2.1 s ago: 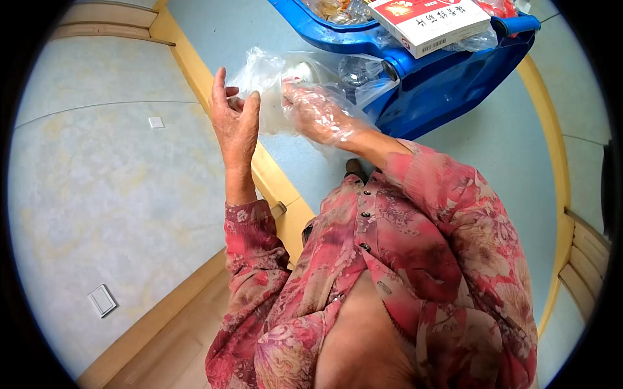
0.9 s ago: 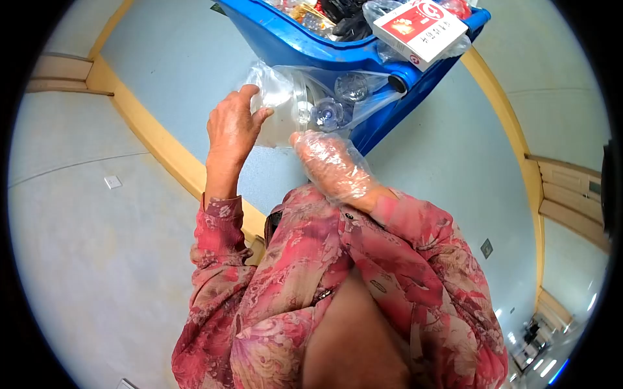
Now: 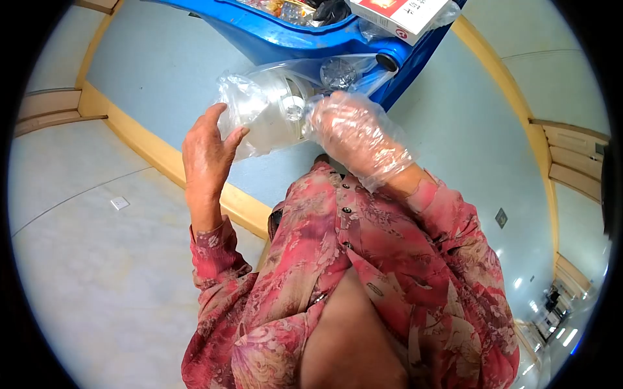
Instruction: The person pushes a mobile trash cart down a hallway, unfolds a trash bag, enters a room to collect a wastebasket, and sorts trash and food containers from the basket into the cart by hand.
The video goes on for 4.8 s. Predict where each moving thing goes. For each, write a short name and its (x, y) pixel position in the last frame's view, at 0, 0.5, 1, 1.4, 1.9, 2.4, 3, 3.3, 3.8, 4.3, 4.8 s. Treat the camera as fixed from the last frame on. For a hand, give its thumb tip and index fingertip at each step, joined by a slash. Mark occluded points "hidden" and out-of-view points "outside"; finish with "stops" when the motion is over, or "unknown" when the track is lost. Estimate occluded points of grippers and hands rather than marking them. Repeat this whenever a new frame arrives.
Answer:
red and white medicine box: (399, 12) (399, 12) (399, 12) (399, 12) (399, 12) (399, 12) (399, 12) outside outside outside outside
clear bag of plastic containers: (277, 105) (273, 115) (271, 110) (260, 114) (265, 111) (259, 108) stops
left hand: (242, 132)/(223, 109) (231, 138)/(209, 117) (235, 142)/(214, 116) (234, 147)/(210, 117) (232, 138)/(213, 108) (229, 140)/(205, 117) (458, 51)/outside (437, 48)/outside outside outside (503, 44)/(496, 36)
right hand: (323, 125)/(323, 122) (300, 84)/(295, 81) (321, 135)/(306, 120) (301, 139)/(296, 125) (311, 156)/(309, 148) (345, 167)/(342, 157) (489, 106)/(487, 102) (490, 81)/(487, 76) (463, 36)/(439, 32) outside (519, 11)/(513, 11)

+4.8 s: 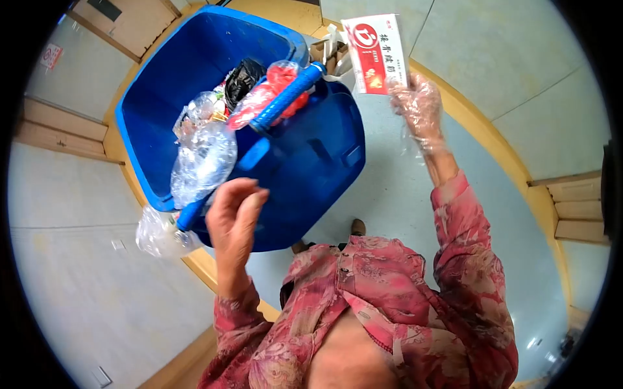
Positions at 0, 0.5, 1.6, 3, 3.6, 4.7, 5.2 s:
red and white medicine box: (376, 53) (377, 42) (339, 8) (360, 34) (354, 28) (354, 36) (354, 35)
white bag of flattened cardboard: (331, 56) (331, 56) (331, 56) (344, 65) (350, 60) (341, 72) (342, 72)
left hand: (253, 195)/(253, 184) (382, 106)/(365, 89) (347, 50)/(334, 33) (363, 70)/(354, 56) (356, 67)/(331, 39) (360, 78)/(344, 59) (352, 75)/(343, 61)
right hand: (387, 81)/(391, 83) (407, 54)/(404, 39) outside (384, 27)/(370, 21) (380, 26)/(367, 16) (369, 30)/(356, 23) (371, 30)/(357, 22)

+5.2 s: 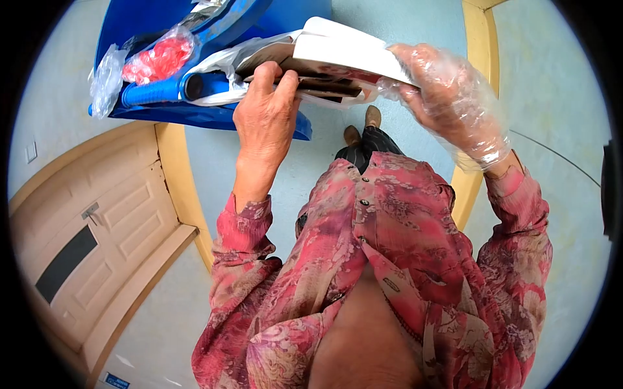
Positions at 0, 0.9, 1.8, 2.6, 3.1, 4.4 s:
blue wheeled trash cart: (195, 39) (195, 39) (195, 39) (186, 60) (233, 14) (221, 35)
red and white medicine box: (350, 60) (315, 77) hidden hidden hidden hidden
white bag of flattened cardboard: (297, 78) (319, 83) (311, 115) (319, 154) stops
left hand: (292, 100)/(293, 76) (365, 101)/(375, 95) (364, 152)/(368, 148) (321, 200)/(322, 191) (282, 262)/(283, 255) (128, 125)/(124, 119)
right hand: (404, 82)/(394, 48) (346, 59)/(343, 52) (308, 119)/(300, 117) (171, 184)/(168, 159) (208, 108)/(198, 83) (190, 148)/(199, 134)

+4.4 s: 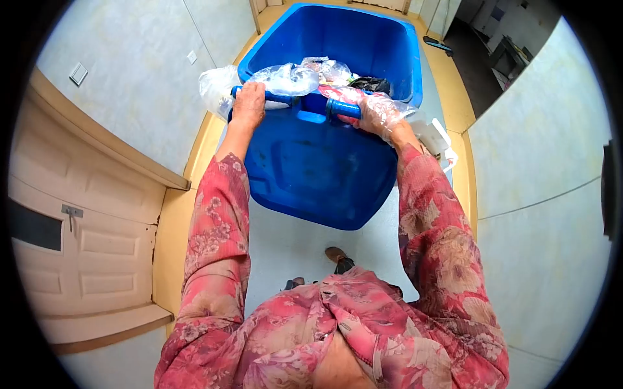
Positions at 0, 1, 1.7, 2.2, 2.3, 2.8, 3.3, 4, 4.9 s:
blue wheeled trash cart: (326, 97) (309, 103) (303, 99) (306, 103) (304, 103) (307, 90) (303, 91) (304, 85) (293, 113)
left hand: (258, 100)/(261, 91) (227, 118)/(227, 102) (226, 116)/(226, 101) (229, 116)/(227, 103) (228, 118)/(226, 104) (228, 123)/(228, 101) (229, 125)/(230, 105) (209, 198)/(203, 179) outside
right hand: (352, 121)/(364, 113) (332, 133)/(341, 126) (329, 132)/(339, 121) (330, 129)/(340, 120) (330, 130)/(339, 121) (340, 118)/(339, 121) (339, 115)/(336, 118) (339, 115)/(336, 116) (314, 133)/(333, 114)

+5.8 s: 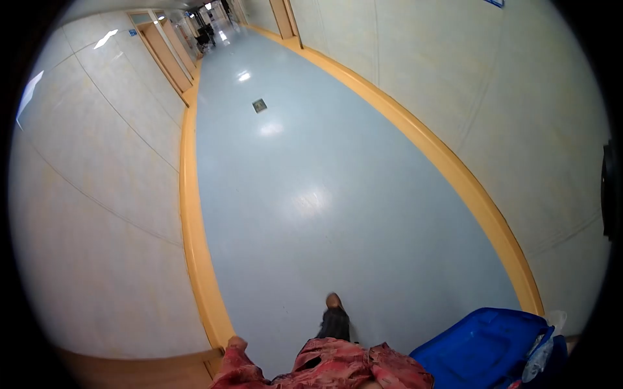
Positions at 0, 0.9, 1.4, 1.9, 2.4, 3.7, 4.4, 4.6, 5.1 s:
blue wheeled trash cart: (506, 355) (470, 339) (469, 348) (467, 342) (489, 359) (249, 47) outside outside outside
left hand: (245, 346)/(241, 345) (193, 298)/(192, 297) (218, 173)/(220, 170) (211, 240)/(213, 236) (174, 172)/(174, 173) (205, 25)/(207, 26) (170, 79)/(168, 82) (214, 22)/(216, 24) (225, 25)/(224, 26)
right hand: (491, 357)/(485, 368) (447, 364)/(442, 375) (457, 372)/(450, 388) (442, 370)/(443, 379) (443, 381)/(448, 388) (216, 56)/(213, 69) outside/(209, 1) outside outside

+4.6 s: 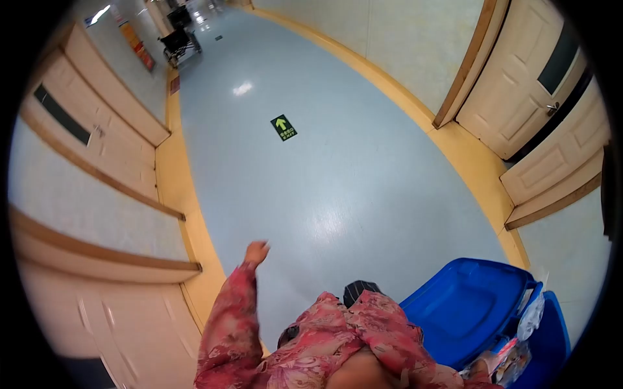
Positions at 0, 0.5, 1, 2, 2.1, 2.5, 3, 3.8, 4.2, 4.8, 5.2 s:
blue wheeled trash cart: (492, 326) (486, 237) (456, 181) (436, 87) (426, 82) (418, 99) (439, 88) (420, 115) (410, 94) (398, 73) (404, 72)
left hand: (269, 247)/(266, 244) (244, 205)/(240, 205) (229, 107)/(225, 111) (392, 21)/(402, 24) (406, 28)/(416, 30) (445, 68)/(455, 74) (440, 63)/(450, 72) (441, 60)/(459, 73) (447, 66)/(459, 72) (446, 56)/(452, 62) (445, 55)/(450, 62)
right hand: (492, 343)/(490, 347) (467, 257)/(471, 267) (456, 188)/(463, 215) (348, 80)/(359, 90) (347, 78)/(358, 88) (347, 82)/(349, 90) (349, 89)/(358, 92) (349, 81)/(350, 86) (349, 80)/(351, 88) (352, 79)/(354, 90) (357, 83)/(359, 91)

